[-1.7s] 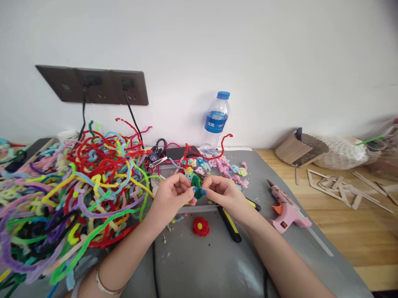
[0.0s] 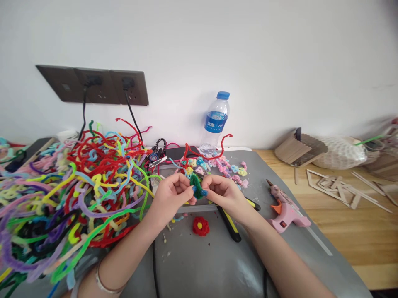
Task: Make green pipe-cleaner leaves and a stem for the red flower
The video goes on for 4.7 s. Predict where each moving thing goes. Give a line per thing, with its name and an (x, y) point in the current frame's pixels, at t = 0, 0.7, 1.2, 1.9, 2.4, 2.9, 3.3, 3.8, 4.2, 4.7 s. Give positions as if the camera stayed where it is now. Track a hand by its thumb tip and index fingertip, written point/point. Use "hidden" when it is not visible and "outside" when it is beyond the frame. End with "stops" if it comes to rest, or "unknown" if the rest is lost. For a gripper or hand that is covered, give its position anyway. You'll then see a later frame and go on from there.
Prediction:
right hand: (198, 192)/(204, 193) (197, 192)/(205, 194) (200, 184)/(203, 189) (199, 191)/(204, 192) (198, 192)/(205, 194) (199, 190)/(205, 192) (199, 191)/(206, 192) (203, 184)/(204, 190) (200, 190)/(205, 192) (199, 192)/(206, 194)

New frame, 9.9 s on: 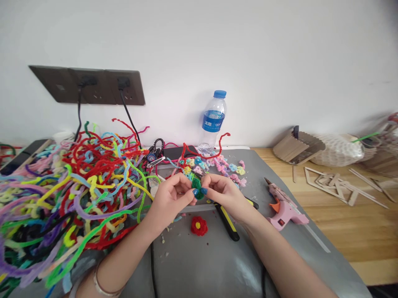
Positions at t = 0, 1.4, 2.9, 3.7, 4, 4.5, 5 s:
green pipe-cleaner leaf: (197, 187) (195, 179) (200, 181) stops
left hand: (199, 191)/(190, 192) (190, 177)/(185, 176) (186, 184)/(190, 188) (189, 187)/(194, 190) (189, 188)/(194, 191) (191, 186)/(195, 186) (192, 188)/(197, 190)
right hand: (198, 191)/(206, 193) (202, 181)/(206, 184) (208, 177)/(209, 186) (203, 183)/(213, 188) (204, 184)/(215, 190) (201, 184)/(206, 188) (201, 184)/(209, 188)

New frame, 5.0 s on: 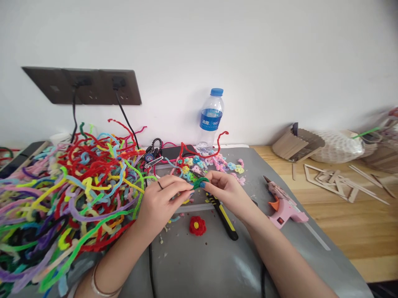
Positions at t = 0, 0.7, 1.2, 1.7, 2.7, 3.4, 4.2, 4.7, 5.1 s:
left hand: (189, 188)/(194, 190) (180, 181)/(185, 181) (181, 183)/(186, 180) (184, 182)/(183, 181) (187, 185)/(186, 186) (189, 190)/(191, 190) (190, 191)/(192, 192) (189, 191)/(194, 196) (188, 189)/(188, 193)
right hand: (198, 184)/(206, 188) (206, 172)/(208, 178) (200, 178)/(205, 182) (195, 188)/(204, 188) (194, 186)/(203, 185) (196, 183)/(201, 185) (195, 184)/(199, 186) (194, 185)/(201, 188) (200, 176)/(202, 185)

